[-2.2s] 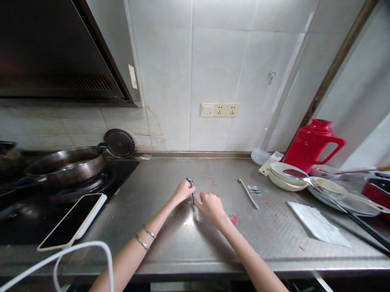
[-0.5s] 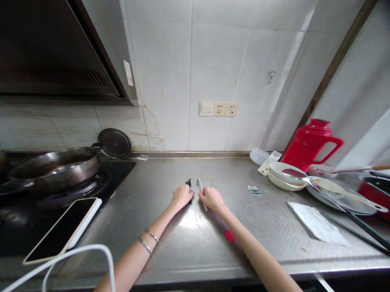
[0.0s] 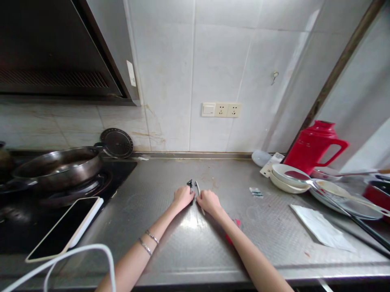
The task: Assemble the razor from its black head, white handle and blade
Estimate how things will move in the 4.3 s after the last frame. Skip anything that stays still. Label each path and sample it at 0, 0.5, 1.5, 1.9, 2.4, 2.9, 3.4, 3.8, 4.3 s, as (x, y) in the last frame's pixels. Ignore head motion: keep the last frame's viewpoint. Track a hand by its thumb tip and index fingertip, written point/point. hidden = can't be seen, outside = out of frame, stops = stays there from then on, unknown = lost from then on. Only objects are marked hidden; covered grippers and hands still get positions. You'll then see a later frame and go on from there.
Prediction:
clear pack of green razor blades: (256, 192) (256, 192) (255, 191) (216, 192) (206, 192) stops
left hand: (193, 192)/(190, 194) (193, 189)/(189, 194) (192, 189)/(189, 195) (191, 189)/(189, 195) (191, 190)/(189, 195) (192, 191)/(190, 196) (192, 193)/(190, 197) (185, 187)/(184, 192) (172, 184)/(171, 187)
right hand: (199, 196)/(202, 200) (215, 192)/(214, 191) (259, 195)/(249, 181) (222, 195)/(214, 179) (211, 196)/(203, 182) (203, 198)/(207, 203) (200, 202)/(201, 205) (207, 192)/(209, 198) (211, 196)/(205, 184)

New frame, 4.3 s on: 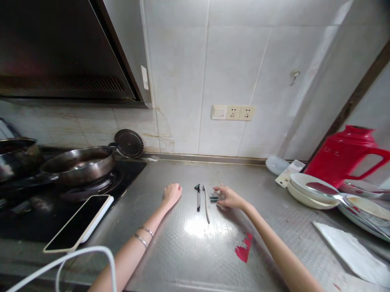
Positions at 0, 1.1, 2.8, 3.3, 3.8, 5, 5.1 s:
black and silver razor handle: (199, 198) (199, 198) (189, 187) (189, 189) hidden (197, 174) (197, 172)
white toothbrush-like handle: (206, 204) (206, 204) (206, 204) (206, 204) (206, 204) (223, 171) (224, 162)
small black razor head: (197, 187) (197, 187) (194, 178) (195, 180) (198, 188) stops
left hand: (179, 187)/(178, 190) (180, 187)/(180, 190) (191, 177)/(193, 184) (194, 178)/(193, 187) unknown
right hand: (220, 203)/(214, 190) (230, 192)/(233, 198) (231, 191)/(234, 198) (231, 191)/(233, 198) (231, 191)/(233, 198) (225, 175)/(222, 180) (229, 167)/(224, 166)

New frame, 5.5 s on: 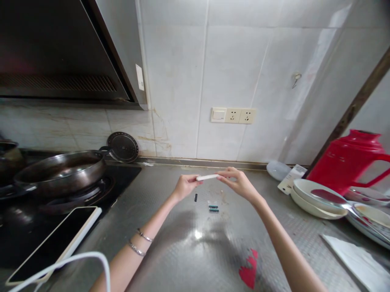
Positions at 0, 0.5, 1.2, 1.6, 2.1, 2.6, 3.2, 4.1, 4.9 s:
black and silver razor handle: (195, 180) (201, 182) (199, 183) (201, 183) (201, 183) (200, 182) (201, 182) (203, 184) (199, 180)
white toothbrush-like handle: (216, 176) (220, 173) (220, 177) (223, 174) (222, 176) (223, 179) (223, 178) (222, 176) (224, 175)
right hand: (219, 177)/(216, 174) (223, 176)/(219, 172) (226, 177)/(221, 174) stops

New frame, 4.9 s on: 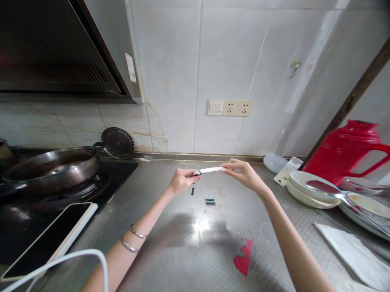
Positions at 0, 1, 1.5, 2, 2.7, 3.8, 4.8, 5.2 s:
white toothbrush-like handle: (219, 169) (217, 166) (227, 156) (215, 161) (205, 183) (210, 183) (206, 187) (204, 189)
left hand: (201, 179)/(201, 178) (199, 177)/(198, 178) (198, 176)/(198, 175) (198, 173)/(198, 174) (194, 169)/(196, 172) (195, 170)/(198, 173) (200, 174)/(199, 175) (200, 173)/(197, 174)
right hand: (223, 171)/(218, 168) (220, 168)/(217, 166) (229, 158)/(225, 160) (217, 167)/(213, 161) (209, 188)/(206, 178) (209, 188)/(208, 177) (205, 191)/(206, 180) (203, 195)/(205, 183)

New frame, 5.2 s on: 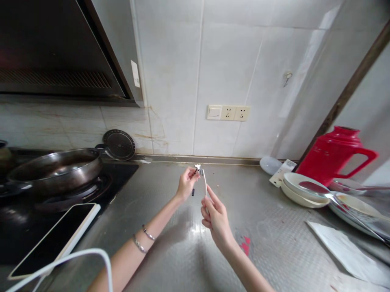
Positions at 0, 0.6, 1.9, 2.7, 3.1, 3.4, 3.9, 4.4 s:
black and silver razor handle: (196, 173) (197, 174) (196, 172) (194, 181) stops
white toothbrush-like handle: (206, 189) (205, 187) (205, 188) (213, 168) (214, 168) (220, 164) (215, 166) (215, 166)
right hand: (205, 194)/(207, 183) (202, 194)/(205, 183) (205, 196)/(206, 184) (218, 163)/(224, 174) (219, 163)/(225, 173) (223, 160)/(227, 171) (218, 161)/(221, 172) (218, 162)/(221, 173)

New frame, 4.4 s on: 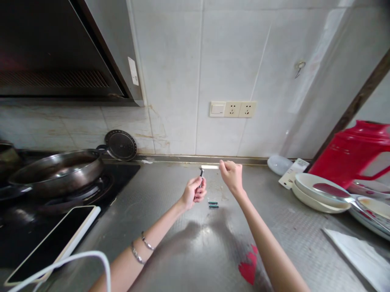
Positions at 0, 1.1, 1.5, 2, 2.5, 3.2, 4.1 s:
white toothbrush-like handle: (219, 167) (223, 171) (224, 170) (213, 185) (206, 193) (212, 193) (206, 203)
right hand: (222, 163)/(225, 175) (226, 163)/(232, 174) (228, 161)/(234, 173) (213, 185)/(210, 194) (207, 196)/(205, 206) (212, 198)/(208, 207) (208, 206)/(204, 215)

